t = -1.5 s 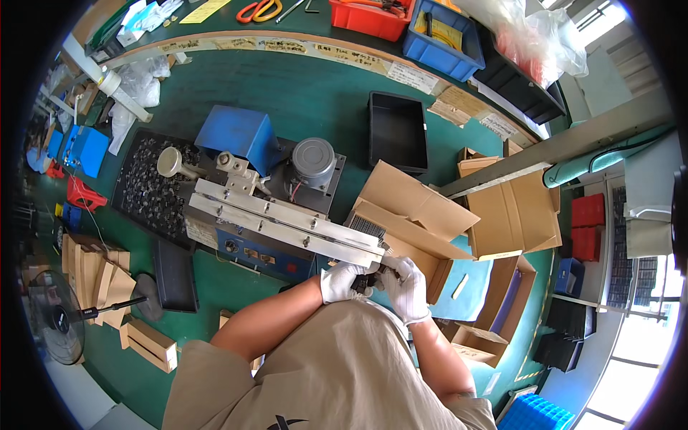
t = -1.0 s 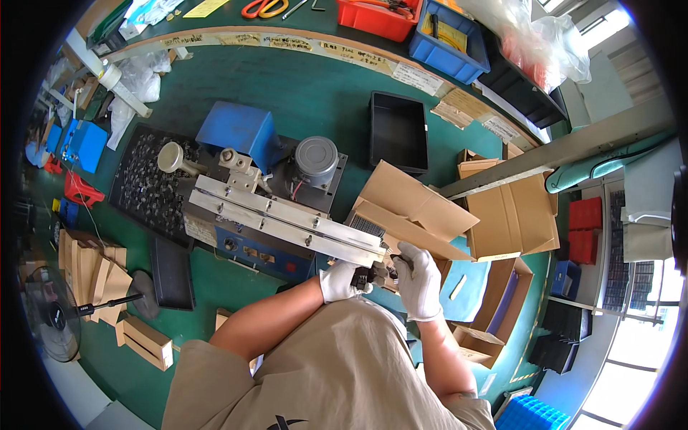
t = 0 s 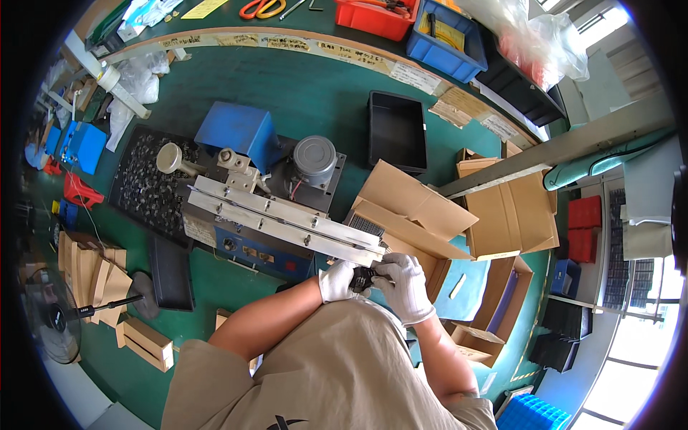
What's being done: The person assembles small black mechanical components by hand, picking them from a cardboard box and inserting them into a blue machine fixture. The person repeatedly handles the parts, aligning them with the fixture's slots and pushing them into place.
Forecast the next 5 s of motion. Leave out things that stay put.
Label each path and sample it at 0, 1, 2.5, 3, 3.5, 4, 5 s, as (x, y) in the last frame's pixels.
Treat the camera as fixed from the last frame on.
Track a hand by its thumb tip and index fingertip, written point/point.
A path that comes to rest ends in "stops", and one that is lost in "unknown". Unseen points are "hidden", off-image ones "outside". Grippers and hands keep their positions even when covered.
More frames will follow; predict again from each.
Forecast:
handful of small black components: (361, 279) (361, 284) (362, 283) (357, 278) (349, 286) (328, 288) (293, 285)
small black component: hidden hidden (379, 266) (387, 249) (375, 250) (275, 214) hidden
left hand: (366, 249)/(383, 260) (376, 260)/(382, 273) (377, 260)/(387, 268) (368, 256)/(383, 258) (359, 260)/(375, 264) (332, 265)/(345, 270) (306, 260)/(322, 277)
right hand: (380, 281)/(382, 270) (389, 271)/(393, 268) (384, 260)/(379, 259) (400, 260)/(395, 239) (387, 258)/(381, 246) (287, 225)/(282, 208) (382, 256)/(384, 246)

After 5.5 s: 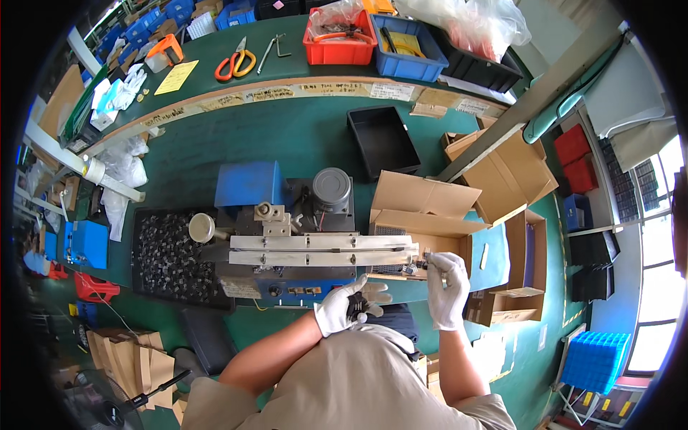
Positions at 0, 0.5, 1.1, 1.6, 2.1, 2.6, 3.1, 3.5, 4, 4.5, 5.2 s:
handful of small black components: (356, 306) (361, 315) (370, 316) (393, 298) (400, 288) (405, 295) (401, 292) (399, 286) (399, 287) (404, 289) (399, 284)
small black component: hidden hidden (390, 296) (422, 248) (401, 250) hidden hidden hidden hidden hidden hidden
small black component: hidden hidden hidden hidden hidden (411, 270) (418, 240) (415, 247) hidden hidden hidden
left hand: (362, 276)/(384, 289) (364, 280)/(385, 303) (382, 292)/(389, 308) (398, 274)/(409, 285) (391, 265)/(407, 273) (400, 269)/(416, 275) (403, 264)/(419, 268) (398, 263)/(413, 266) (400, 263)/(416, 264) (403, 263)/(420, 270) (398, 259)/(413, 264)
right hand: (430, 269)/(430, 257) (367, 316)/(373, 303) (392, 297)/(392, 294) (431, 260)/(429, 246) (416, 261)/(407, 245) (414, 278)/(415, 270) (424, 250)/(420, 233) (432, 252)/(421, 242) (425, 256)/(426, 242) (425, 264)/(425, 260) (418, 253)/(418, 246)

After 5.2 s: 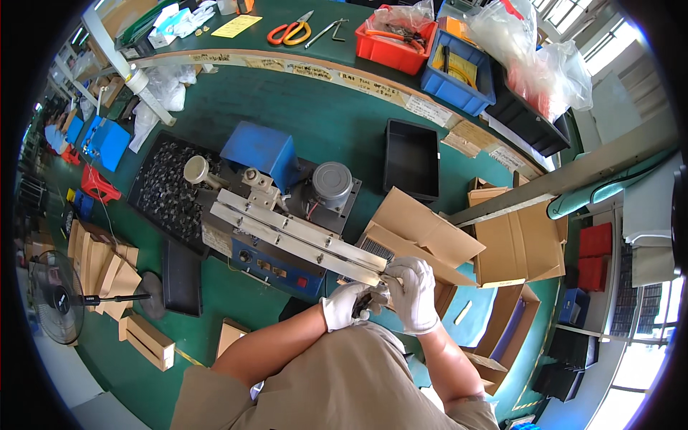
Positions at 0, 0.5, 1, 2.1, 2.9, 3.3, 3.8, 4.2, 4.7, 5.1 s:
handful of small black components: (362, 303) (361, 310) (367, 310) (343, 301) (338, 302) (345, 300) (352, 299) (356, 307) stops
small black component: hidden hidden (388, 290) hidden (392, 295) (388, 273) hidden hidden hidden hidden
small black component: hidden hidden hidden hidden hidden hidden hidden hidden (378, 293) (392, 273)
left hand: (371, 279)/(384, 289) (371, 279)/(389, 288) (378, 284)/(390, 302) (348, 283)/(361, 291) (344, 280)/(354, 292) (350, 279)/(362, 286) (360, 279)/(373, 286) (366, 280)/(383, 292) (371, 282)/(386, 298) (377, 285)/(387, 295)
right hand: (391, 281)/(392, 274) (369, 314)/(370, 300) (398, 294)/(399, 290) (389, 325)/(391, 323) (401, 305)/(400, 297) (401, 286)/(392, 267) (390, 274)/(382, 260) (371, 309)/(368, 297) (381, 301)/(380, 292) (402, 282)/(402, 274)

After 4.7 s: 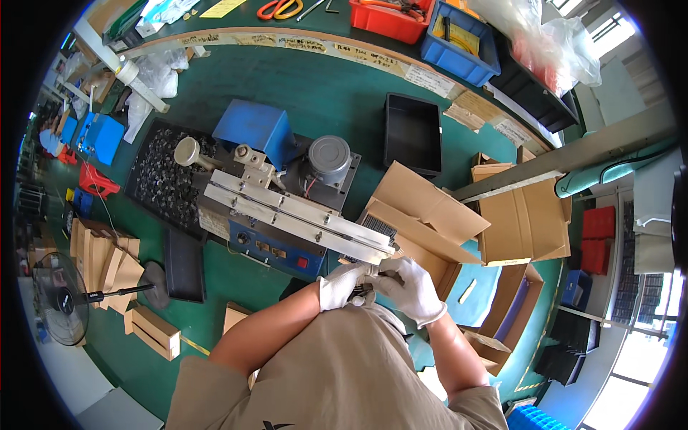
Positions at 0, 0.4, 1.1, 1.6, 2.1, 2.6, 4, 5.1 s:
small black component: (381, 272) (395, 251) hidden hidden hidden hidden hidden hidden
small black component: hidden hidden hidden hidden (390, 273) (385, 253) hidden hidden
right hand: (384, 281)/(383, 271) (405, 260)/(406, 252) (379, 290)/(375, 278) (376, 290)/(378, 281) (398, 274)/(399, 269) (395, 261)/(392, 252) (405, 266)/(408, 256) (388, 276)/(382, 262)

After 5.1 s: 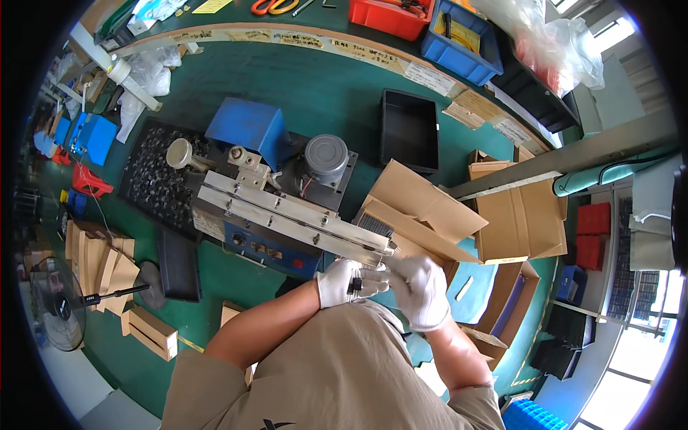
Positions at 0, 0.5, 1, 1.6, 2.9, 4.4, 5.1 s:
small black component: hidden hidden (382, 274) (393, 255) hidden hidden hidden
left hand: (370, 259)/(384, 266) (373, 290)/(383, 271) (375, 267)/(382, 282) (369, 261)/(377, 275) (374, 292)/(383, 274) (327, 235)/(328, 229) (374, 239)/(384, 252)
right hand: (387, 277)/(380, 263) (366, 292)/(367, 282) (384, 279)/(387, 272) (407, 267)/(399, 259) (372, 288)/(370, 276) (404, 256)/(411, 249) (390, 264)/(394, 247)

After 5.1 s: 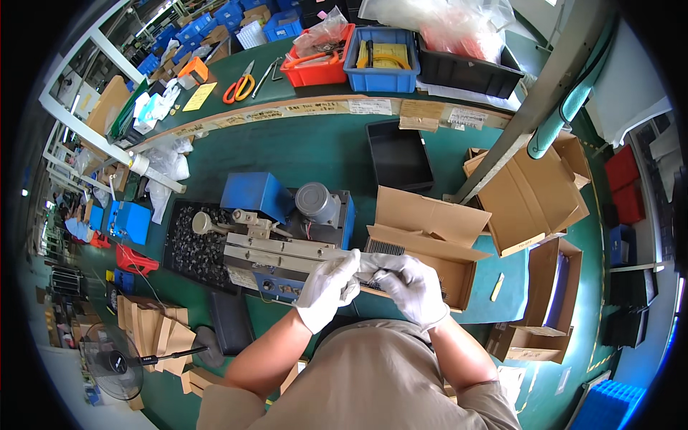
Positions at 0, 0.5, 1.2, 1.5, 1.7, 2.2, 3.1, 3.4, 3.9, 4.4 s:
small black component: hidden hidden (356, 324) (362, 322) (378, 301) (391, 265) hidden hidden hidden hidden
left hand: (355, 257)/(371, 267) (359, 288)/(376, 300) (353, 284)/(378, 295) (357, 282)/(385, 288) (369, 295)/(385, 296) (368, 288)/(380, 296) (349, 287)/(360, 295) (350, 288)/(359, 296) stops
right hand: (380, 276)/(379, 260) (391, 271)/(385, 258) (376, 302)/(372, 285) (367, 324)/(365, 314) (374, 311)/(372, 300) (402, 273)/(393, 259) (425, 286)/(438, 271) (413, 293)/(437, 274) (398, 290)/(399, 268) (391, 289)/(399, 273)

